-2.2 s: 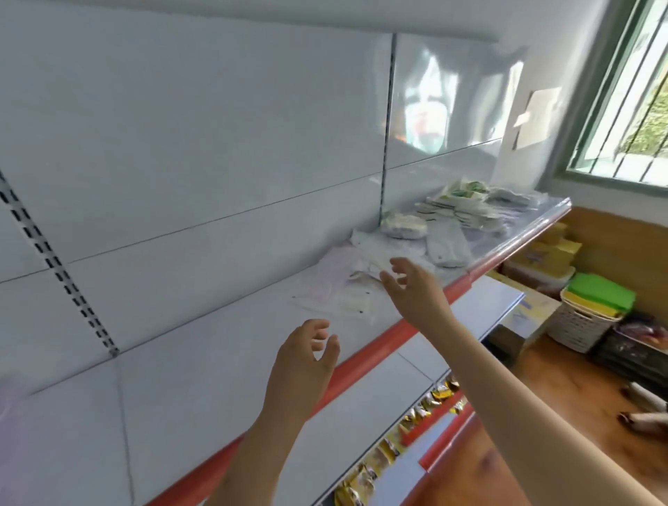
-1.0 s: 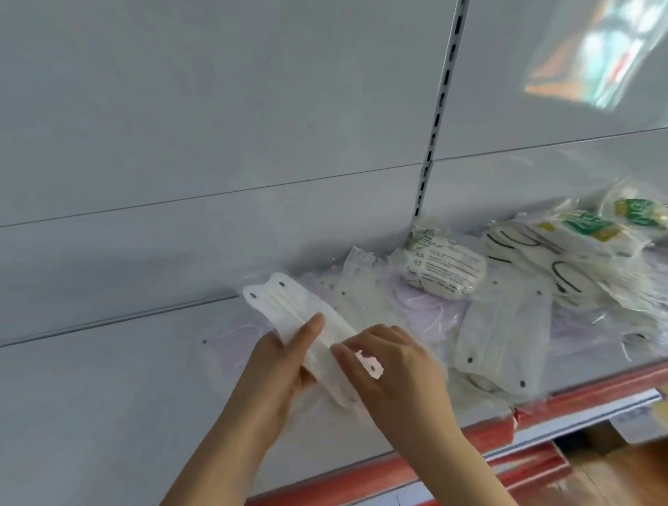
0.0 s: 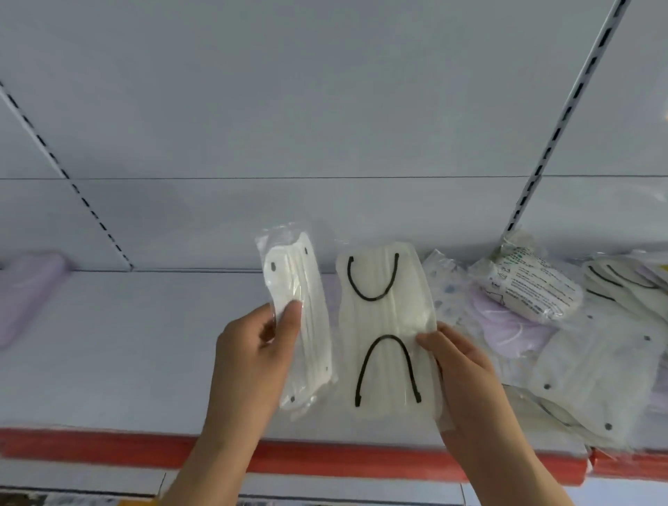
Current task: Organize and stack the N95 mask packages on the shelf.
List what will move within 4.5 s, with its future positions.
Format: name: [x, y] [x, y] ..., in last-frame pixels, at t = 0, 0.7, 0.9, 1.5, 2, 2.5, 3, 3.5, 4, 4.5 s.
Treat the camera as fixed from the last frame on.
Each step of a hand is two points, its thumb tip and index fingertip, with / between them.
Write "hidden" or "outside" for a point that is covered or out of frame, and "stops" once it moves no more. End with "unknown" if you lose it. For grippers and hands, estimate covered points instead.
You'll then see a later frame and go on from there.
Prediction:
stack of white masks with black loops: [297, 318] [266, 351] [310, 338] [244, 341] [244, 360] [203, 359] [256, 344] [273, 335] [287, 330] [287, 340]
white mask packet with black loops: [386, 329] [349, 323] [346, 323] [336, 330] hidden hidden hidden hidden hidden hidden
white mask packet with black loops: hidden hidden hidden hidden hidden [321, 349] [306, 306] hidden hidden hidden
white mask packet with black loops: hidden hidden hidden hidden [367, 332] [367, 332] [367, 332] [367, 332] [375, 318] [288, 286]
left hand: [300, 301]/[281, 351] [226, 341]/[243, 305] [261, 322]/[225, 309] [229, 327]/[232, 327] [237, 332]/[241, 336] [189, 338]/[190, 338] [238, 315]/[263, 319] [261, 333]/[265, 318] [276, 329]/[281, 314] [269, 325]/[278, 319]
right hand: [414, 340]/[400, 332] [375, 326]/[363, 319] [340, 330]/[338, 321] [347, 314]/[334, 321] [297, 326]/[296, 349] [332, 355]/[338, 356] [324, 380]/[323, 360] [381, 335]/[395, 302] [359, 327]/[380, 285] [321, 294]/[311, 285]

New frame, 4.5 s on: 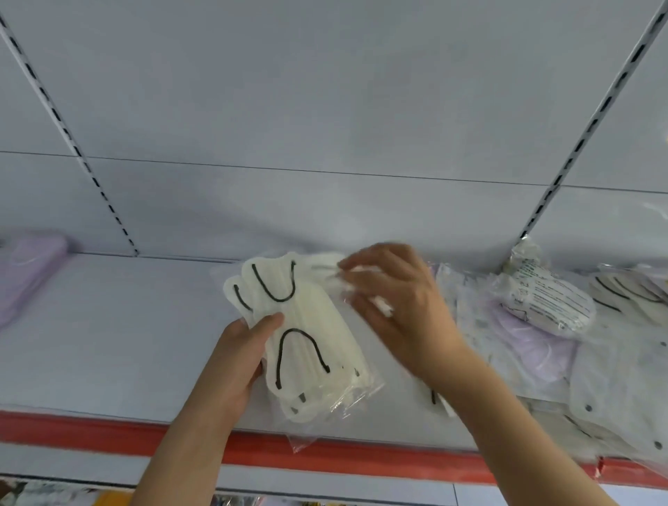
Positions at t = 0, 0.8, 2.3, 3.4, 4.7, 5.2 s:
stack of white masks with black loops: [300, 334] [315, 332] [279, 300] outside outside outside
white mask packet with black loops: [344, 276] [353, 318] hidden hidden hidden hidden
left hand: [285, 318]/[294, 312] [301, 318]/[306, 307] [277, 290]/[275, 278] outside outside [275, 396]/[294, 353]
right hand: [347, 289]/[336, 280] [352, 315]/[344, 295] [391, 355]/[403, 320] outside outside/[58, 250] [416, 349]/[469, 329]

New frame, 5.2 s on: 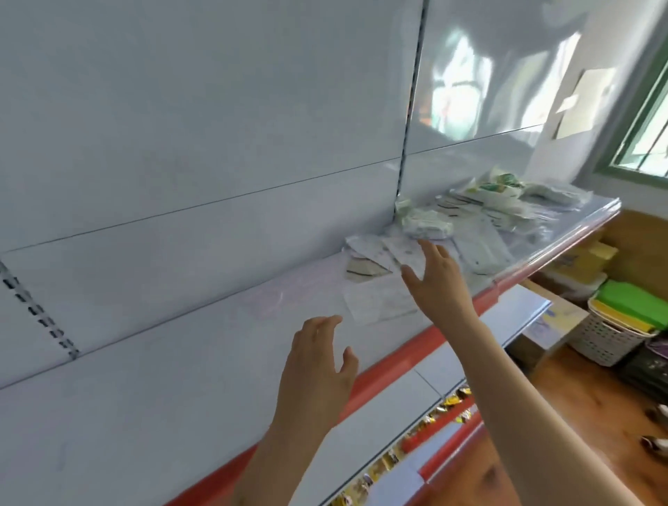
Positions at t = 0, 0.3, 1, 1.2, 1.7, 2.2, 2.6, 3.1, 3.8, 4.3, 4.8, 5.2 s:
bunch of purple mask packets: [449, 237] [449, 237] [403, 257] [400, 259] [341, 302] [235, 350] [217, 354] [275, 325] [317, 300] [329, 319] [323, 317] [309, 320]
purple mask packet: [292, 290] [292, 290] [292, 290] [292, 290] [282, 294] [271, 299] [259, 273] hidden hidden hidden hidden hidden
patterned white mask packets: [371, 250] [371, 250] [371, 250] [371, 250] [371, 250] [371, 250] [371, 250] [371, 250] [382, 262] [390, 275] [377, 268] [377, 268]
left hand: [348, 343]/[340, 310] [398, 281]/[396, 265] [381, 241]/[393, 253] [377, 268]/[377, 264] [304, 289]/[318, 292] [218, 335]/[216, 336] [187, 345]/[198, 346] [262, 319]/[262, 311] [303, 286]/[307, 287] [312, 299]/[320, 303] [304, 297]/[308, 299] [290, 300]/[294, 303]
right hand: [404, 266]/[420, 242] [425, 251]/[447, 234] [430, 278]/[410, 268] [432, 262]/[422, 242] [341, 271]/[342, 296] [271, 286]/[277, 283] [271, 264]/[293, 279] [337, 296]/[329, 274] [371, 245]/[356, 250] [363, 268]/[356, 275] [385, 257]/[394, 265] [403, 264]/[402, 268]

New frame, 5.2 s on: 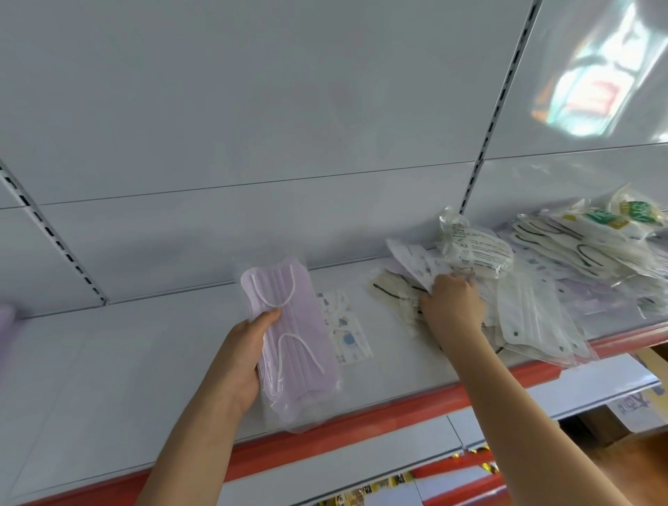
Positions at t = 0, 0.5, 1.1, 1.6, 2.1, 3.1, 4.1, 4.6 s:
bunch of purple mask packets: [292, 339] [272, 327] [272, 325] [257, 301] [267, 281] outside outside outside
purple mask packet: hidden [406, 264] [365, 211] hidden hidden hidden hidden hidden
patterned white mask packets: [344, 329] [344, 329] [344, 329] [344, 329] [344, 329] hidden [304, 319] [317, 316]
left hand: [284, 309]/[291, 311] [263, 305]/[272, 304] [258, 309]/[268, 307] [260, 312]/[251, 301] [226, 330]/[217, 345] outside [287, 318]/[275, 294] [285, 316]/[281, 302]
right hand: [439, 293]/[438, 298] [325, 302]/[347, 332] [373, 223]/[373, 239] [285, 277]/[301, 224] [303, 261]/[300, 261] outside [351, 313]/[361, 317] [318, 316]/[326, 310]

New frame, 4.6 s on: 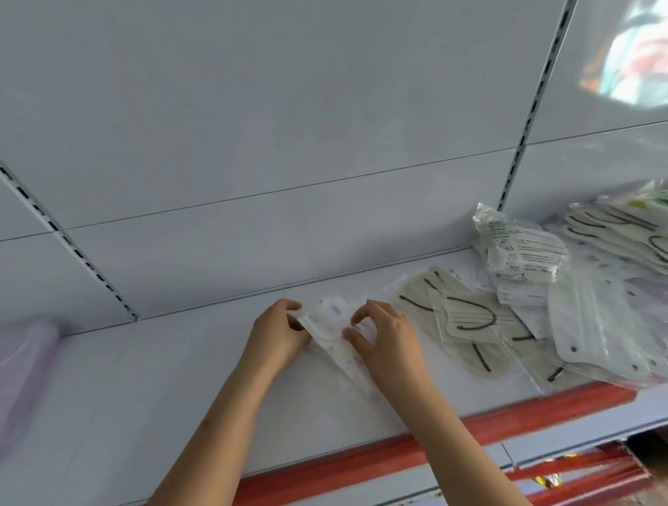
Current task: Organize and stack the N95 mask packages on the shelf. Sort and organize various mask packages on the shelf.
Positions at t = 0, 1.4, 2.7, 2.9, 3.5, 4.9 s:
patterned white mask packets: [339, 339] [361, 343] [309, 263] [299, 285] outside outside
white mask packet with black loops: hidden hidden [398, 314] [316, 342] stops
white mask packet with black loops: hidden hidden [429, 323] [381, 319] stops
left hand: [310, 330]/[305, 314] [354, 335]/[356, 322] [300, 281]/[298, 266] [297, 300]/[291, 281] outside outside
right hand: [344, 330]/[352, 324] [369, 342]/[361, 269] [447, 305]/[434, 311] [409, 280]/[421, 267] outside [47, 233]/[64, 226]

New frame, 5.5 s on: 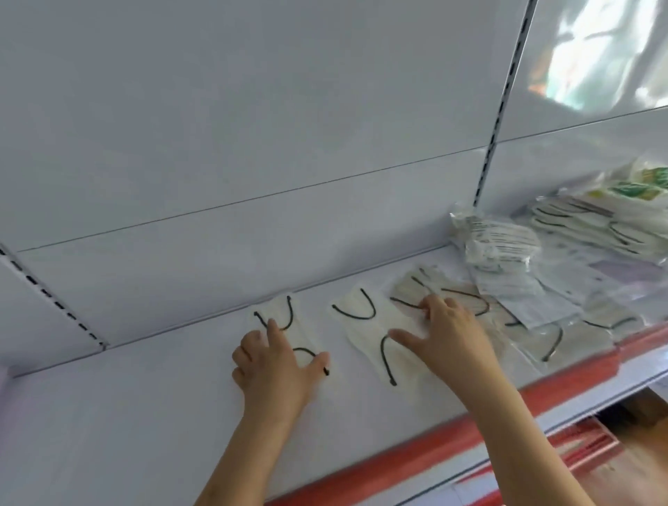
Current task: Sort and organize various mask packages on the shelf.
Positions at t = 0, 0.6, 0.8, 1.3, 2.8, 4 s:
white mask packet with black loops: [290, 336] [271, 311] [310, 314] [343, 326] [342, 317] [353, 324]
white mask packet with black loops: [374, 334] [367, 299] [355, 301] hidden hidden hidden
patterned white mask packet: hidden hidden hidden hidden [405, 239] [253, 380]
white mask packets with black loops: [444, 294] [444, 294] [444, 294] [444, 294] hidden [440, 307]
left hand: [327, 351]/[269, 317] [304, 332]/[295, 328] [348, 338]/[340, 334] [356, 320]/[352, 313] [338, 301]/[353, 293] [351, 313]/[359, 301]
right hand: [390, 327]/[422, 308] [373, 316]/[383, 303] [365, 297]/[349, 319] [426, 284]/[426, 306] [415, 255]/[397, 258] [418, 318]/[420, 322]

